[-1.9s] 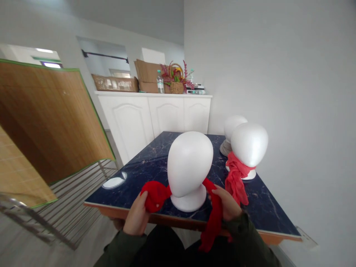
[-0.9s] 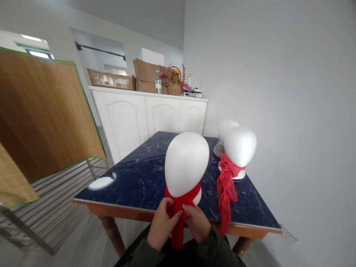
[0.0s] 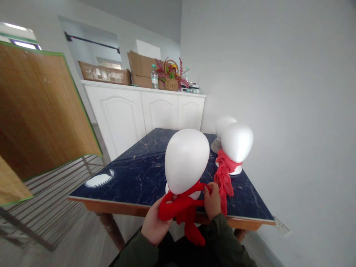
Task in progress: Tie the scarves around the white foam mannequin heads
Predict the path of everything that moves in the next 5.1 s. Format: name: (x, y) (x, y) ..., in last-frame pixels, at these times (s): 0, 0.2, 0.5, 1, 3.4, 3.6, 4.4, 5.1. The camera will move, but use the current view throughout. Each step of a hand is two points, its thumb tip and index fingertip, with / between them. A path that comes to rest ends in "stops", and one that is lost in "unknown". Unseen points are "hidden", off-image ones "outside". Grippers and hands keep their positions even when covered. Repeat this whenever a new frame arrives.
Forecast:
white foam mannequin head: (187, 162) (187, 162) (187, 162) (187, 162) (259, 175) stops
bright red scarf: (184, 206) (185, 208) (188, 203) (193, 203) (255, 211) stops
left hand: (169, 196)/(174, 191) (177, 202)/(185, 194) (180, 201)/(185, 188) (177, 200)/(181, 194) (204, 199)/(205, 184) (186, 194)/(186, 184) (181, 194)/(182, 185) (182, 194)/(183, 185)
right hand: (205, 186)/(207, 187) (199, 204)/(197, 198) (186, 221)/(190, 196) (222, 219)/(214, 212) (250, 210)/(258, 202) unknown

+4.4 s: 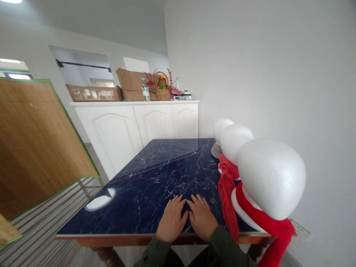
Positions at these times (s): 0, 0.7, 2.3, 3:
white foam mannequin head: (269, 183) (269, 183) (270, 178) (215, 164)
bright red scarf: (274, 225) (274, 225) (275, 226) (220, 219)
left hand: (185, 213)/(186, 201) (186, 212)/(186, 201) (258, 224)/(249, 193) (203, 207)/(195, 181)
right hand: (192, 212)/(186, 201) (192, 212)/(187, 201) (288, 207)/(279, 200) (229, 211)/(222, 190)

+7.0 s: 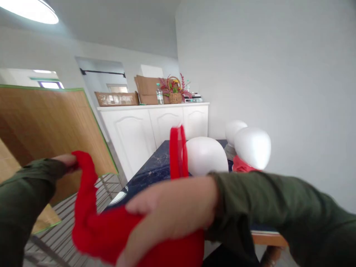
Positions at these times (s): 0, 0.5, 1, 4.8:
bright red scarf: hidden (165, 176) (170, 180) (170, 194)

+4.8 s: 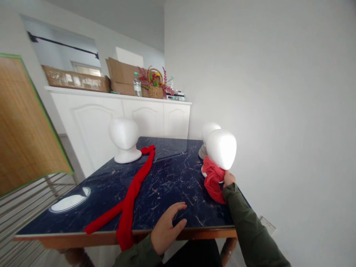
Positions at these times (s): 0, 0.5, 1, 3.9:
white foam mannequin head: hidden (192, 167) (184, 168) (184, 168)
sheer coral pink scarf: hidden (182, 195) (176, 194) (149, 182)
left hand: (183, 220)/(186, 207) (190, 209)/(182, 197) (177, 199)/(176, 196) (151, 172)/(151, 161)

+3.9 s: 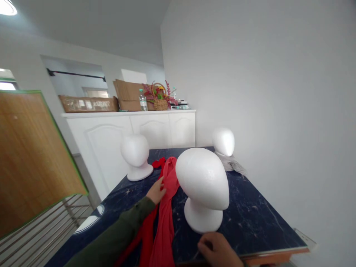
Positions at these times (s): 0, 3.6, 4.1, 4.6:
white foam mannequin head: (224, 143) (221, 178) (229, 182) (228, 182)
sheer coral pink scarf: (167, 200) (173, 211) stops
sheer grey scarf: (231, 164) (242, 213) (242, 229) (246, 234)
right hand: (200, 246)/(199, 253) (233, 214)/(227, 212) (246, 251)/(245, 214) outside/(224, 250)

